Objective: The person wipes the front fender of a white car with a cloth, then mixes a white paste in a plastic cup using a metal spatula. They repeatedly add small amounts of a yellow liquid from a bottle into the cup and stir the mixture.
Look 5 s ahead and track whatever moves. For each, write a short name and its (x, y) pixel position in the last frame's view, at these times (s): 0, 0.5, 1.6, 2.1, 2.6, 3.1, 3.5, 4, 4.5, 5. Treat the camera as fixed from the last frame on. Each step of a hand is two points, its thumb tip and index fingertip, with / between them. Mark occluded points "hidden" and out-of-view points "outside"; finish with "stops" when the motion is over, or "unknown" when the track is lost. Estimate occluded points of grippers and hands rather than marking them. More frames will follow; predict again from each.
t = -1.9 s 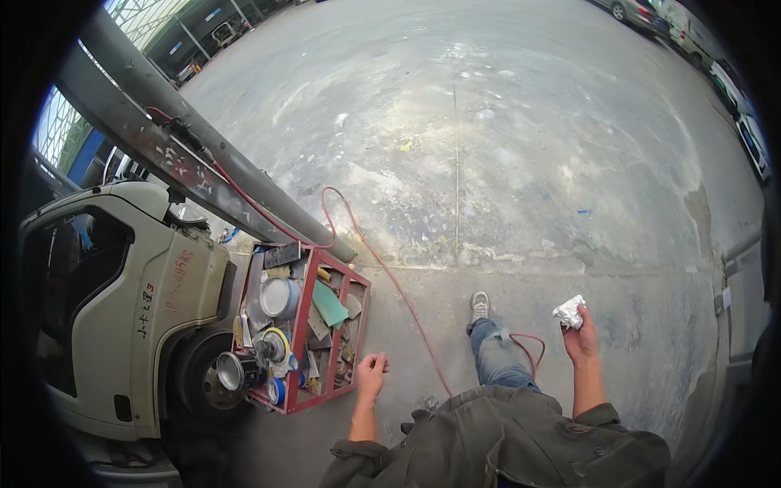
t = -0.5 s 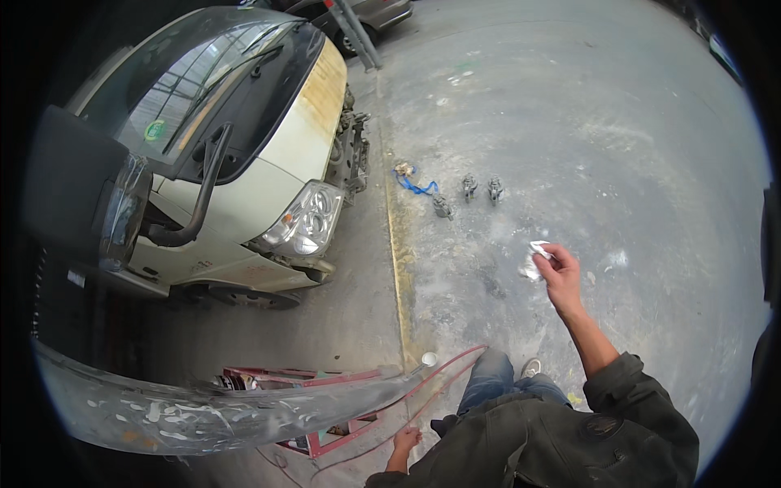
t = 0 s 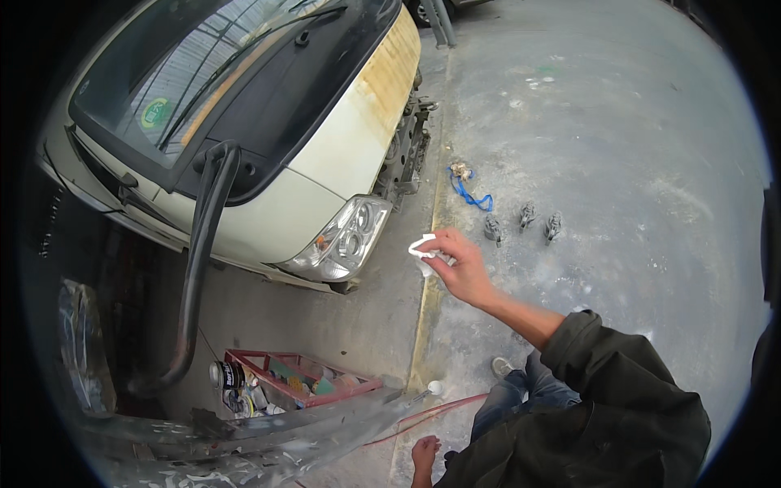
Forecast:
crumpled white cloth: (423, 253) (303, 192) (298, 192) (285, 189) (292, 183) (303, 199) (301, 206) (328, 220) (291, 206) (304, 199)
left hand: (432, 438)/(434, 437) (487, 429)/(482, 426) (499, 413)/(490, 407) (495, 409)/(485, 404) (498, 410)/(491, 405) (498, 409)/(491, 403) (502, 412)/(496, 407) (498, 413)/(493, 408) (493, 418)/(495, 415) (491, 420)/(490, 416)
right hand: (426, 258)/(422, 248) (309, 199)/(301, 195) (307, 195)/(301, 193) (292, 192)/(285, 187) (298, 191)/(293, 187) (312, 201)/(304, 198) (313, 209)/(302, 207) (332, 223)/(327, 223) (297, 213)/(289, 209) (312, 201)/(307, 200)

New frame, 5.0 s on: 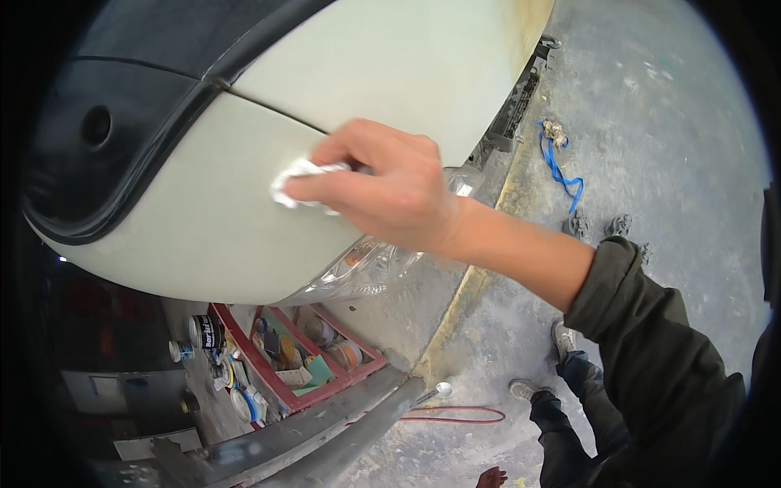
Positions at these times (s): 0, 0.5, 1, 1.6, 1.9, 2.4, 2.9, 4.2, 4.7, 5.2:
crumpled white cloth: (301, 183) (397, 205) (319, 159) (373, 176) (286, 133) (308, 167) (281, 186) (534, 250) (535, 298) (524, 341)
left hand: (492, 473)/(493, 467) (494, 472)/(494, 466) (491, 473)/(492, 467) (492, 475)/(490, 467) (492, 472)/(489, 463) (493, 469)/(494, 463) (496, 474)/(494, 465) (505, 474)/(505, 465) (527, 466)/(524, 462) (517, 410)/(513, 410)
right hand: (327, 189)/(310, 191) (398, 208)/(379, 214) (333, 170)/(315, 156) (372, 180)/(369, 168) (296, 134)/(296, 126) (335, 170)/(320, 172) (318, 193)/(301, 199) (532, 224)/(518, 227) (533, 289)/(530, 284) (523, 334)/(523, 329)

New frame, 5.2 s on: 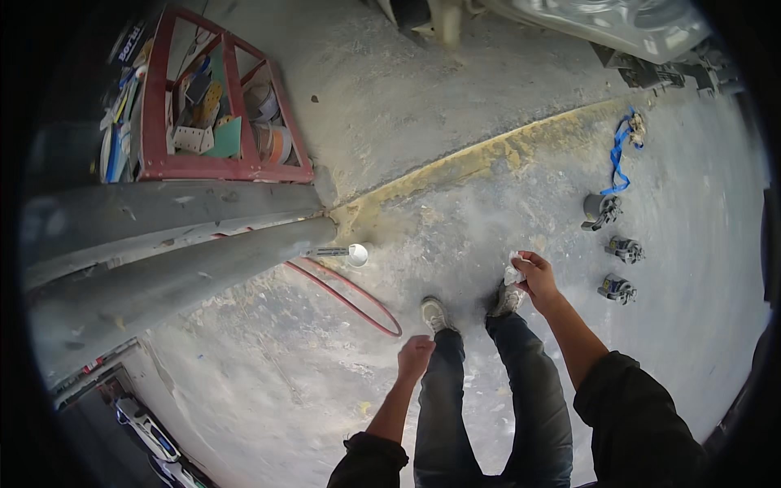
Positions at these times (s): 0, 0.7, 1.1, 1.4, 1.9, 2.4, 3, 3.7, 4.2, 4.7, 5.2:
crumpled white cloth: (514, 270) (386, 210) (346, 209) stops
plastic cup of white paint: (356, 255) (358, 260) (392, 249) (445, 232) (703, 147) hidden hidden (741, 136) (675, 298) (765, 250) hidden
metal mixing spatula: (330, 251) (324, 259) (325, 225) (378, 222) hidden hidden hidden hidden outside hidden hidden
left hand: (431, 341)/(424, 336) (375, 254)/(354, 253) (364, 241)/(364, 231) (411, 256)/(392, 238) (722, 211)/(687, 82) unknown
right hand: (514, 260)/(514, 254) (381, 206)/(383, 200) (358, 219)/(351, 205) (384, 245)/(378, 222) unknown

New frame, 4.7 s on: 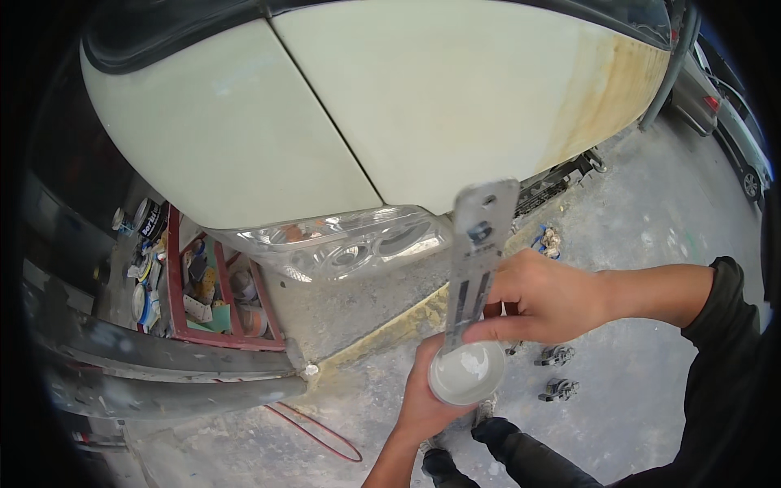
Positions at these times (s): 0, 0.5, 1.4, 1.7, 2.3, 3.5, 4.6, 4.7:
plastic cup of white paint: (466, 371) (454, 361) (415, 187) (395, 171) (393, 187) (383, 188) (382, 199) (394, 219)
metal mixing spatula: (473, 268) (459, 243) outside outside (365, 23) (395, 74) outside (366, 30)
left hand: (481, 395)/(449, 335) (469, 389)/(421, 327) (464, 224)/(393, 152) (449, 204)/(378, 140) (447, 213)/(375, 156) (434, 212)/(368, 153) (425, 217)/(371, 154) (436, 250)/(385, 183)
right hand: (475, 344)/(484, 319) (444, 305)/(458, 295) (427, 10)/(446, 26) (390, 6)/(429, 24) outside (396, 15)/(426, 48) outside (369, 80)/(403, 99)

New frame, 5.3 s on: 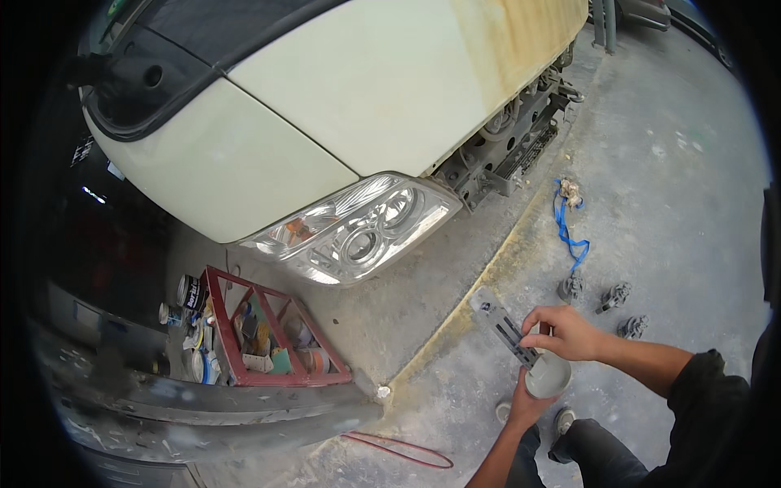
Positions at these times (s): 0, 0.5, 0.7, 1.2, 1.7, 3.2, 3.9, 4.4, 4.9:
plastic cup of white paint: (548, 375) (517, 336) (518, 330) (495, 353) (518, 345) (566, 318) (567, 317) (566, 321) (566, 324)
metal mixing spatula: (506, 332) (471, 304) (477, 297) (454, 325) (473, 315) (556, 261) (556, 262) (553, 266) (547, 270)
tint can with gray pouring lid: (631, 327) (631, 327) (631, 327) (631, 327) (631, 327) (572, 334) (562, 346) (570, 355) (584, 357)
left hand: (560, 393)/(539, 361) (532, 346)/(503, 322) (530, 341)/(503, 318) (504, 360)/(483, 342) (533, 356)/(503, 332) (577, 331)/(554, 303) (577, 328)/(556, 303) (581, 334)/(561, 305) (581, 335)/(560, 307)
right hand: (529, 340)/(535, 334) (586, 339)/(581, 345) (588, 340)/(585, 347) (594, 306)/(598, 313) (623, 331)/(621, 339) (597, 330)/(615, 304) (594, 342)/(615, 306) (601, 347)/(618, 304) (598, 337)/(622, 303)

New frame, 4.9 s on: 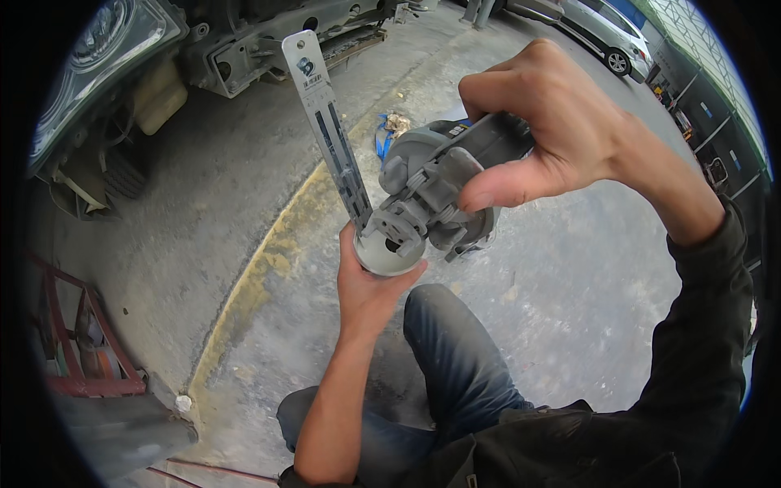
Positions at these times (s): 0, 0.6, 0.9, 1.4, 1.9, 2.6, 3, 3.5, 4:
plastic cup of white paint: (389, 245) (359, 250) (333, 259) (332, 282) (312, 297) (308, 275) (322, 274) (324, 268) (327, 264)
metal mixing spatula: (330, 132) (273, 163) (242, 186) (265, 207) (221, 213) (316, 239) (344, 172) (355, 185) (366, 181)
tint can with gray pouring lid: (439, 181) (526, 246) (527, 273) (521, 292) stops
left hand: (426, 263)/(372, 214) (392, 271)/(341, 225) (365, 279)/(318, 246) (361, 308)/(319, 266) (345, 323)/(298, 274) (342, 294)/(293, 253) (355, 294)/(304, 249) (358, 292)/(304, 244) (362, 288)/(311, 240)
right hand: (475, 215)/(519, 122) (566, 217)/(551, 240) (537, 275)/(525, 278) (505, 201)/(503, 201) (251, 256)/(259, 222) (307, 280)/(306, 265) (322, 236)/(321, 227) (329, 238)/(332, 232) (338, 230)/(343, 224)

